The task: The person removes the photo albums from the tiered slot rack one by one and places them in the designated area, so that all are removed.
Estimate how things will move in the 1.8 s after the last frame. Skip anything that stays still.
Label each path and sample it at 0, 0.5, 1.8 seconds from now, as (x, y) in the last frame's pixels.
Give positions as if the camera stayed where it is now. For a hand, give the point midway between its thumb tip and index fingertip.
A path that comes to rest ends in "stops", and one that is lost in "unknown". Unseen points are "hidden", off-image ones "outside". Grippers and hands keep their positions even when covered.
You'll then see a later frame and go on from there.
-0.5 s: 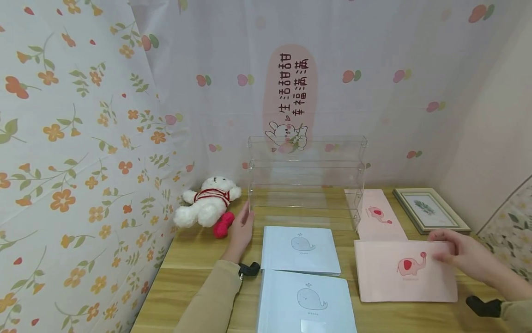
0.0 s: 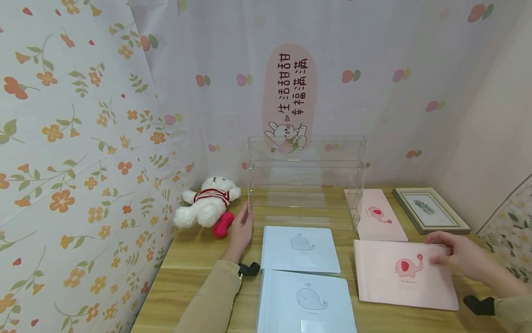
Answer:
right hand: (432, 251) (420, 262) (418, 262)

